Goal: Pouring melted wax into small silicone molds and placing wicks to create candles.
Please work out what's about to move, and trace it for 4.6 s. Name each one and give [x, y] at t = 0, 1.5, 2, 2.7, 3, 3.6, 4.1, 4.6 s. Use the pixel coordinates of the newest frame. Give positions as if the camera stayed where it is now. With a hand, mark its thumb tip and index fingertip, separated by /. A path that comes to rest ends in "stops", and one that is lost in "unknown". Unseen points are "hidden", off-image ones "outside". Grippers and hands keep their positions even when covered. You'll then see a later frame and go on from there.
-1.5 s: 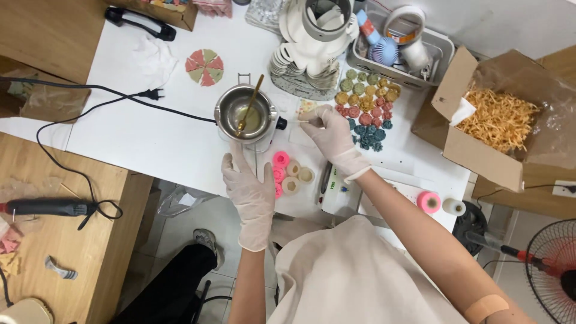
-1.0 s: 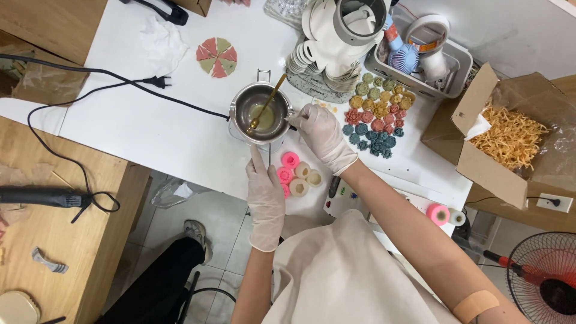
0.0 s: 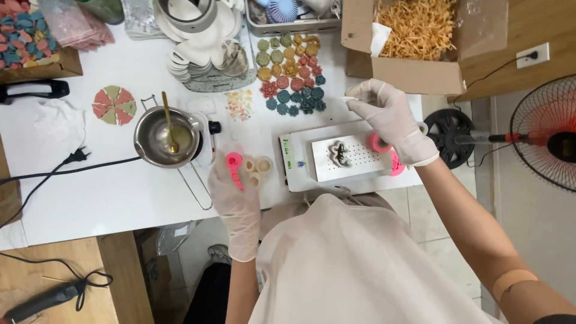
small white wick piece: [345, 98] [360, 150] [357, 151] [360, 149] [362, 148] [285, 136] [197, 128] [189, 123]
left hand: [240, 167]/[215, 153] [342, 173]/[339, 149] [343, 173]/[340, 147] [340, 173]/[336, 148] [335, 169]/[330, 147] [216, 174]/[174, 171] [187, 181]/[210, 172] [188, 181]/[211, 179]
right hand: [350, 104]/[350, 98] [367, 154]/[366, 145] [365, 158]/[361, 149] [370, 148]/[360, 145] [374, 149]/[361, 142] [294, 139]/[293, 133] [204, 128]/[206, 126] [193, 125]/[196, 124]

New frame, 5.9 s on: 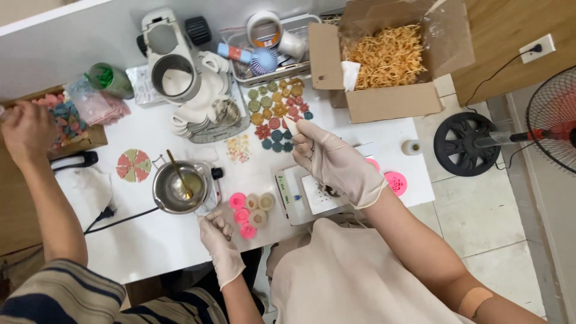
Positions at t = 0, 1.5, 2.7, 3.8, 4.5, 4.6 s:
steel melting pot with wire handle: [180, 187] [353, 126] [337, 131] [340, 132] [335, 132] [335, 133]
long gold spoon: [179, 174] [354, 123] [342, 117] stops
small white wick piece: [291, 126] hidden [378, 131] [373, 126] [365, 129] [365, 128]
left hand: [199, 217]/[218, 214] [357, 184]/[354, 188] [345, 189]/[347, 201] stops
right hand: [306, 124]/[302, 130] [382, 128]/[387, 118] [391, 136]/[390, 129] [376, 129]/[378, 123] [374, 126]/[373, 122] [373, 126]/[371, 120]

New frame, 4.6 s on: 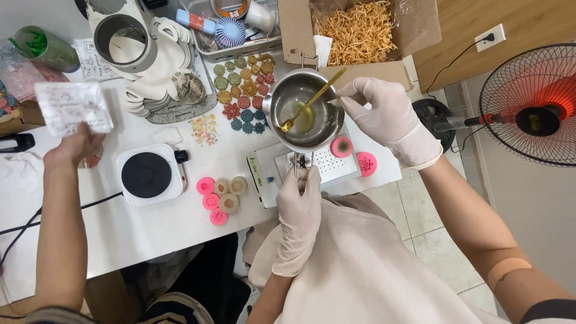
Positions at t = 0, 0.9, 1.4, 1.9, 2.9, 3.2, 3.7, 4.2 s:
steel melting pot with wire handle: [304, 110] [303, 108] [304, 106] [307, 109] [296, 113] [278, 116] [224, 136] [154, 176]
long gold spoon: [312, 99] [313, 98] [315, 94] [319, 98] [308, 101] [288, 105] [230, 120] [155, 161]
small white wick piece: [335, 103] [336, 106] [341, 103] [337, 112] [353, 115] [356, 104] [286, 114] [188, 150]
left hand: [315, 171]/[316, 176] [313, 169]/[316, 177] [313, 168]/[316, 180] [317, 170]/[319, 178] [307, 171]/[312, 178] [292, 171]/[296, 185] [247, 184]/[255, 195] [190, 205]/[200, 212]
right hand: [342, 100]/[341, 95] [346, 105]/[346, 99] [353, 104]/[352, 96] [348, 111]/[344, 105] [366, 122]/[362, 110] [370, 105]/[367, 98] [295, 118]/[288, 110] [197, 152]/[193, 143]

